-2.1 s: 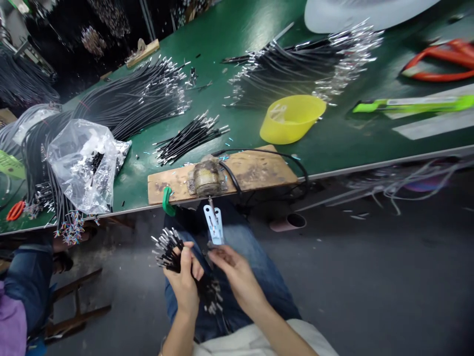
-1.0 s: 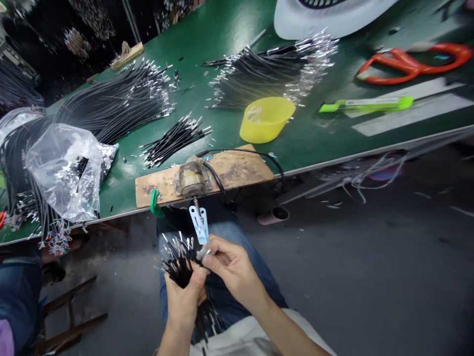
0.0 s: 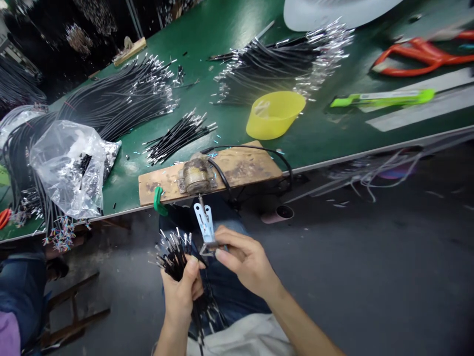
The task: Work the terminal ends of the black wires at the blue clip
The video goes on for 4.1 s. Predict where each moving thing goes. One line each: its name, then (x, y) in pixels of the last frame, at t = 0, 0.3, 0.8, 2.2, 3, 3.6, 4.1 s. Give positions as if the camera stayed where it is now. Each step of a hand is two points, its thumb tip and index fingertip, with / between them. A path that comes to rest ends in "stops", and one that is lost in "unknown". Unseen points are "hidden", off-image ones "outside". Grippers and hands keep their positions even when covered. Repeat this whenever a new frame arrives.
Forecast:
bundle of black wires with silver ends: (185, 278) (186, 277) (182, 270) (189, 280) (186, 277) (178, 270) (184, 271)
left hand: (194, 255)/(200, 267) (202, 260)/(200, 264) (205, 254)/(200, 255) (199, 260)/(204, 277) (209, 264)/(207, 267) (197, 256)/(193, 257) (202, 258)/(203, 271)
right hand: (206, 250)/(206, 257) (207, 240)/(207, 248) (203, 202)/(192, 223) (208, 248)/(202, 254) (214, 253)/(206, 256) (217, 219)/(191, 227) (217, 259)/(210, 263)

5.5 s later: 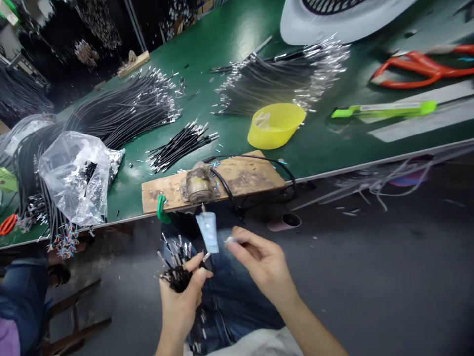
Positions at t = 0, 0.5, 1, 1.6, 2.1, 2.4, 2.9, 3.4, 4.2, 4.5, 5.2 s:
bundle of black wires with silver ends: (184, 287) (191, 293) (192, 291) (189, 282) (185, 282) (186, 279) (192, 290) (191, 292) (190, 290) (188, 289) (187, 280)
left hand: (203, 269)/(205, 258) (206, 271)/(206, 284) (207, 272)/(211, 290) (210, 268)/(208, 274) (212, 270)/(204, 270) (216, 269)/(207, 271) (215, 271)/(214, 260) (204, 270)/(203, 285) (201, 266)/(206, 280) (207, 273)/(206, 279) (208, 261)/(207, 266)
right hand: (223, 244)/(224, 252) (210, 258)/(209, 274) (210, 262)/(210, 271) (213, 266)/(215, 271) (207, 210)/(196, 228) (218, 207)/(201, 229) (206, 259)/(207, 264) (208, 258)/(208, 275) (216, 262)/(209, 271) (212, 251)/(207, 257) (219, 205)/(201, 228)

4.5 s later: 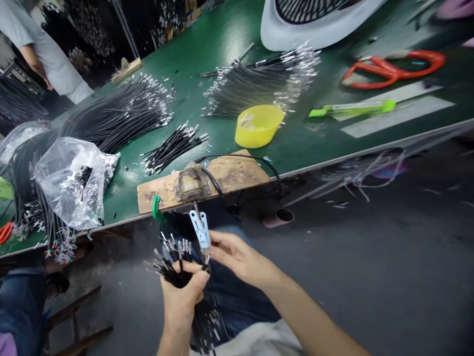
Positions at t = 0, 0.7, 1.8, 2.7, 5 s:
left hand: (203, 269)/(202, 274) (203, 256)/(202, 262) (196, 262)/(199, 279) (202, 264)/(204, 274) unknown
right hand: (204, 245)/(201, 253) (209, 202)/(194, 225) (202, 254)/(195, 269) (203, 258)/(207, 267) (201, 260)/(208, 280)

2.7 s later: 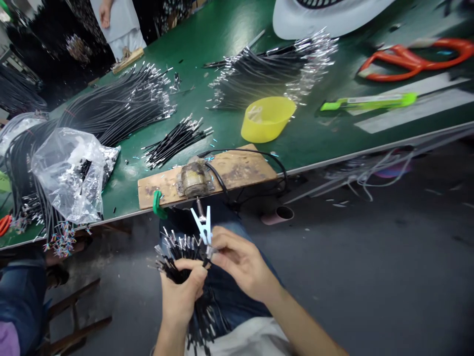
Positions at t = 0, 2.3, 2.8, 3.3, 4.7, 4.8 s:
right hand: (205, 255)/(208, 264) (202, 257)/(208, 277) unknown

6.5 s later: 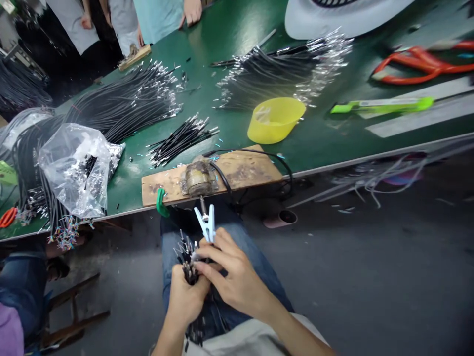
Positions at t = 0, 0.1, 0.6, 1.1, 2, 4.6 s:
bundle of black wires with silver ends: (191, 277) (190, 277) (191, 280) (190, 278) (188, 272) (185, 265)
left hand: (213, 266)/(214, 265) (211, 265)/(213, 270) (200, 259)/(207, 274) (203, 259)/(207, 276) (200, 257)/(208, 270) (193, 256)/(196, 250)
right hand: (199, 257)/(192, 262) (202, 253)/(201, 265) (209, 250)/(205, 262) (204, 247)/(208, 259) (211, 254)/(212, 261) unknown

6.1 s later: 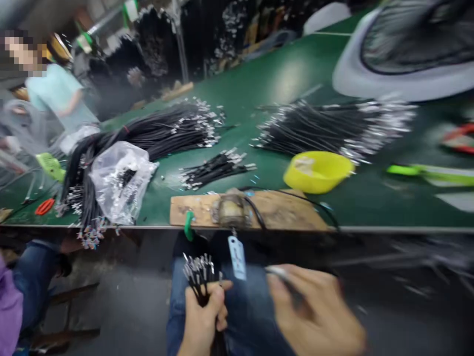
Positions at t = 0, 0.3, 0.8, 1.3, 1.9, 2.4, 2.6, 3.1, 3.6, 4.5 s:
bundle of black wires with silver ends: (203, 295) (210, 303) (215, 312) (216, 307) (214, 304) (201, 294) (202, 285) (208, 292) (212, 299) (219, 310)
left hand: (223, 286)/(230, 289) (232, 293)/(235, 313) (233, 294)/(239, 310) (236, 295)/(239, 314) (233, 293)/(238, 314) (233, 301)/(231, 302) (234, 290)/(233, 292) (243, 297)/(240, 302) unknown
right hand: (262, 284)/(258, 284) (239, 285)/(234, 296) (241, 281)/(239, 299) (241, 280)/(247, 298) (246, 293)/(245, 301) (244, 237)/(239, 258) (240, 231)/(231, 255) (266, 238)/(247, 262) (232, 287)/(233, 304) (251, 289)/(248, 301)

